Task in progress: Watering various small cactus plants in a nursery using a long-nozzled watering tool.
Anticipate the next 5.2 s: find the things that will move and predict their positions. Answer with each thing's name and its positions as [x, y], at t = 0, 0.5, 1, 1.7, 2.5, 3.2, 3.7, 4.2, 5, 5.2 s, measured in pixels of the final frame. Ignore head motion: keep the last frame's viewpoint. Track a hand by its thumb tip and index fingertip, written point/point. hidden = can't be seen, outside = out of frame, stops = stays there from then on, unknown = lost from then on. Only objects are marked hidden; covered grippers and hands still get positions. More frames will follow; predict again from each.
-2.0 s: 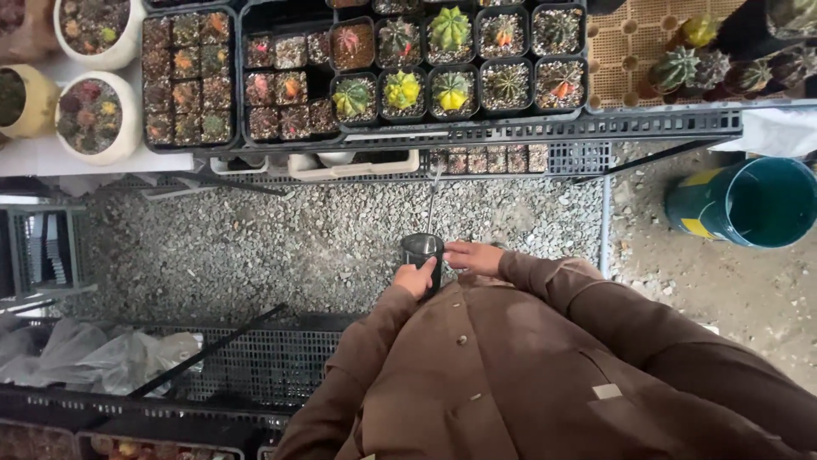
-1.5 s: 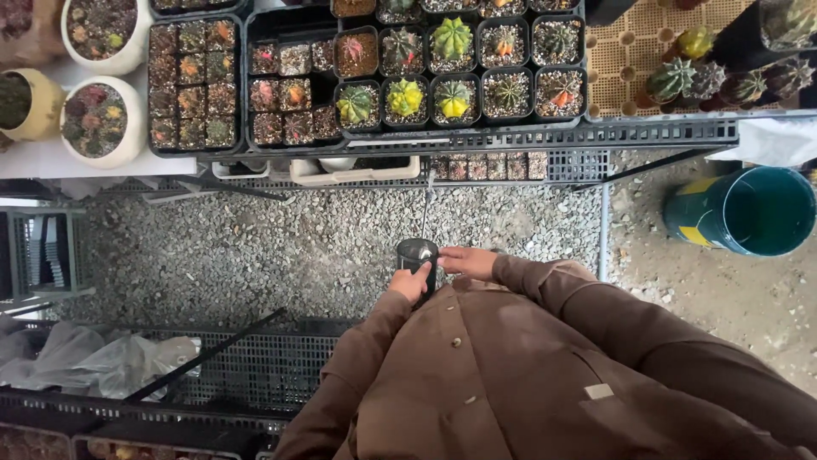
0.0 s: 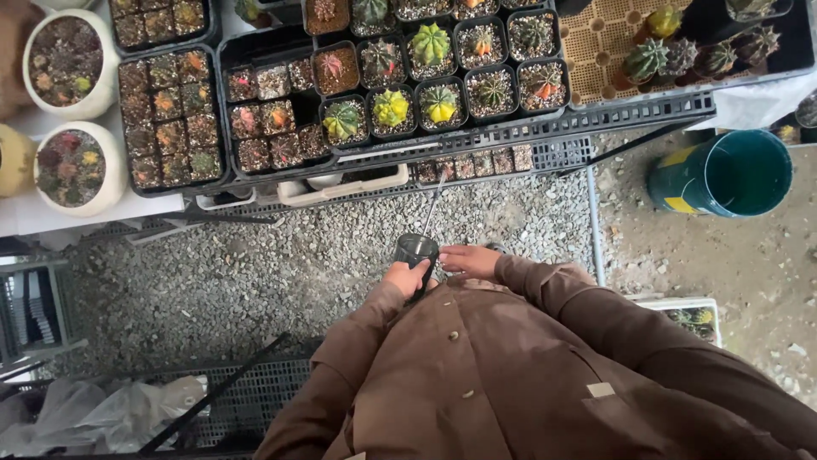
dark watering can with long metal spout: [416, 253] [419, 243] [415, 239] [428, 233] [449, 235] [473, 232] [483, 225] [513, 211] [530, 203] [530, 201]
left hand: [427, 261]/[417, 286] [428, 254]/[415, 277] [424, 251]/[406, 273] [439, 247]/[421, 268] [459, 249]/[440, 271] [483, 247]/[463, 267] [494, 239]/[476, 261] [527, 219]/[509, 244] [545, 210]/[532, 235] [545, 207]/[533, 232]
right hand: [443, 258]/[439, 251] [445, 252]/[442, 247] [441, 248]/[437, 245] [457, 245]/[451, 240] [480, 247]/[471, 243] [506, 245]/[495, 240] [519, 238]/[506, 232] [549, 225]/[535, 216] [564, 219]/[550, 205] [565, 218]/[552, 202]

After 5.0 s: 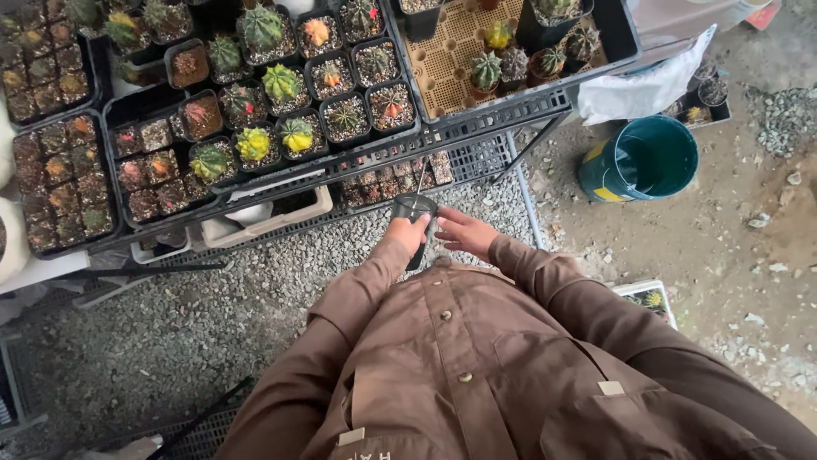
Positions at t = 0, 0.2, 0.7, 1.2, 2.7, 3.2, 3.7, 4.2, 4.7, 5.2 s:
dark watering can with long metal spout: [414, 211] [415, 209] [415, 202] [414, 196] [386, 221] [381, 220] [359, 221] [333, 230] [314, 234] [302, 239]
left hand: [428, 215]/[422, 241] [429, 213]/[424, 238] [430, 207]/[429, 229] [430, 199]/[430, 224] [400, 224]/[399, 249] [394, 225]/[392, 250] [371, 227]/[368, 251] [345, 235]/[342, 259] [325, 239]/[324, 262] [314, 241]/[314, 265]
right hand: [441, 221]/[435, 211] [441, 221]/[437, 207] [439, 221]/[442, 203] [436, 217]/[438, 200] [409, 241]/[409, 227] [401, 243]/[402, 227] [374, 246]/[381, 231] [346, 253]/[354, 239] [322, 258]/[332, 242] [310, 261]/[319, 246]

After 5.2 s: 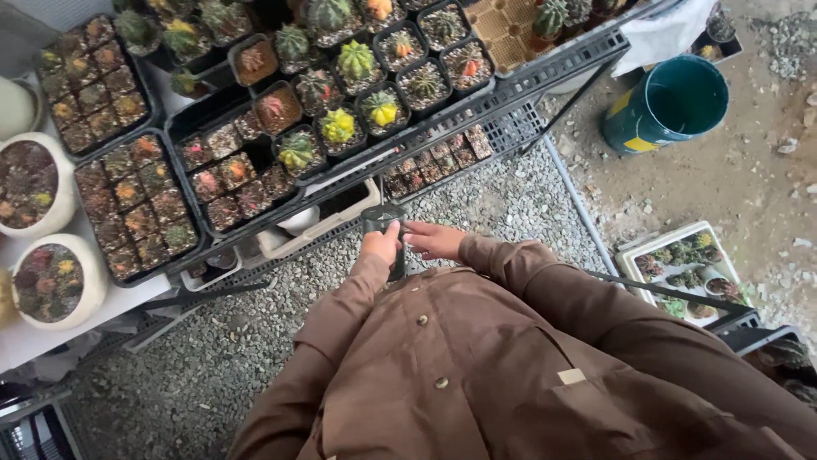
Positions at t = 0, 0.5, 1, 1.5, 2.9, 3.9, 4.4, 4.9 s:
dark watering can with long metal spout: [383, 222] [398, 206] [436, 183] [453, 179] [431, 211] [425, 225] [447, 202] [458, 184]
left hand: [395, 222]/[397, 247] [411, 207]/[415, 233] [448, 183]/[450, 211] [466, 178]/[468, 205] [444, 205]/[454, 231] [440, 221]/[448, 245] [464, 199]/[469, 228] [479, 182]/[481, 212]
right hand: [407, 237]/[404, 225] [430, 226]/[421, 214] [474, 206]/[463, 194] [491, 203]/[478, 190] [475, 222]/[461, 212] [464, 231]/[450, 221] [491, 212]/[476, 204] [508, 194]/[490, 189]

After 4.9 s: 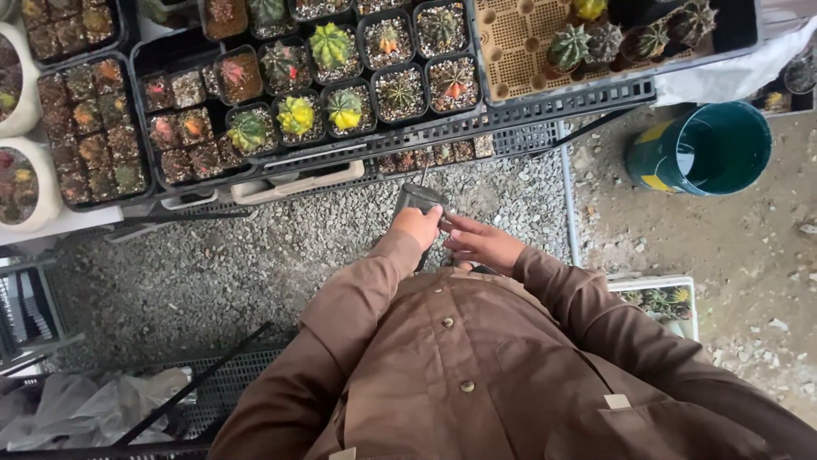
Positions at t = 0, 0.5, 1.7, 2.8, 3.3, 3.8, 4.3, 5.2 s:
dark watering can with long metal spout: [417, 202] [436, 198] [398, 209] [401, 215] [448, 194] [373, 207] [362, 236] [594, 299]
left hand: [439, 207]/[433, 236] [456, 203]/[449, 228] [418, 213]/[413, 237] [419, 224]/[409, 244] [465, 202]/[454, 229] [391, 212]/[389, 237] [365, 258]/[359, 269] [556, 320]/[527, 315]
right hand: [457, 234]/[449, 216] [474, 230]/[461, 214] [432, 239]/[423, 222] [425, 252]/[422, 235] [475, 231]/[467, 211] [397, 232]/[396, 214] [398, 252]/[400, 242] [549, 344]/[612, 326]

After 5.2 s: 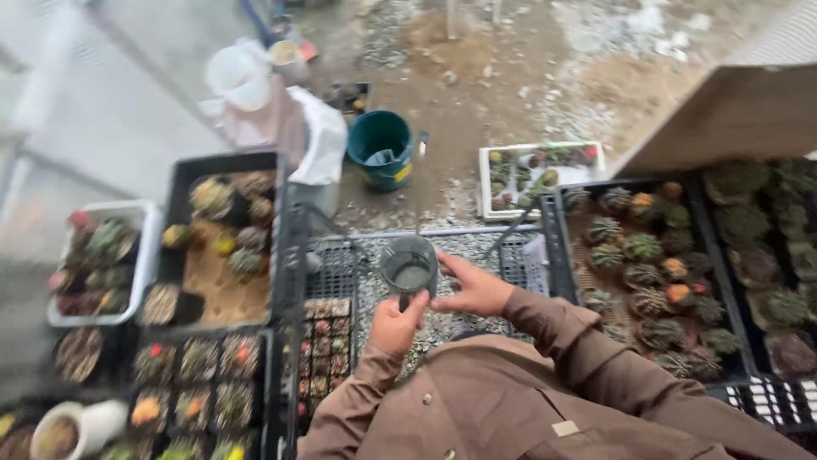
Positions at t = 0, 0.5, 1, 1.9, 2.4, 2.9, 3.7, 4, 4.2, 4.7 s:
dark watering can with long metal spout: [408, 266] [474, 178] [465, 97] outside outside outside outside outside outside [417, 43]
translucent plastic measuring jug: [239, 77] [239, 77] [239, 77] [239, 77] [239, 77] [239, 77] [243, 80] [253, 69] [276, 60] [362, 114]
left hand: [424, 296]/[422, 317] [485, 204]/[479, 228] [472, 116]/[466, 136] outside outside outside outside outside outside [411, 20]/[418, 12]
right hand: [436, 306]/[435, 252] [498, 208]/[504, 176] [482, 128]/[493, 108] outside outside outside [266, 64]/[248, 71] [270, 54]/[259, 62] [296, 40]/[290, 44] [361, 97]/[355, 108]

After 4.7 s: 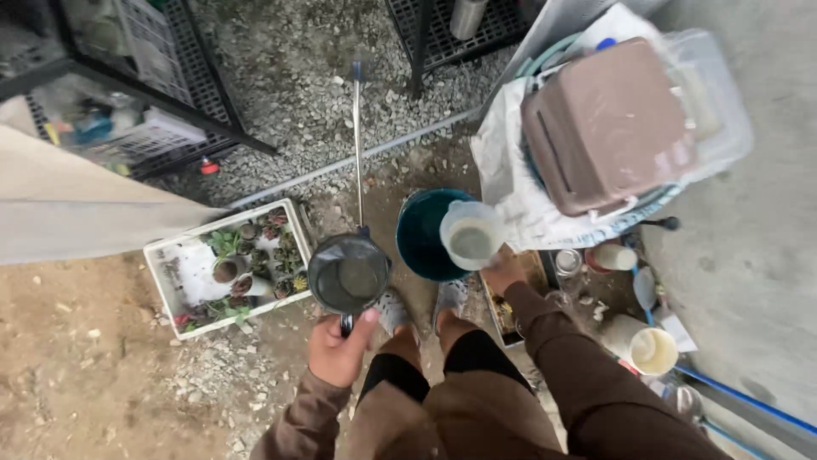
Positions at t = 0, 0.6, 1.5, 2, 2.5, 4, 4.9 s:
dark watering can with long metal spout: [349, 272] [380, 254] [381, 252] [415, 225] [447, 220] [457, 240] [462, 243]
translucent plastic measuring jug: [471, 235] [439, 231] [439, 229] [492, 261] [573, 306] [574, 324] [588, 335]
left hand: [373, 315]/[368, 341] [395, 280]/[396, 283] [395, 282]/[396, 289] [426, 268]/[414, 293] [453, 263]/[436, 286] [465, 282]/[449, 299] [472, 287]/[454, 305]
right hand: [482, 261]/[490, 250] [433, 249]/[447, 260] [452, 255]/[456, 242] [519, 301]/[523, 276] [631, 378]/[630, 341] [641, 397]/[639, 343] [660, 412]/[658, 353]

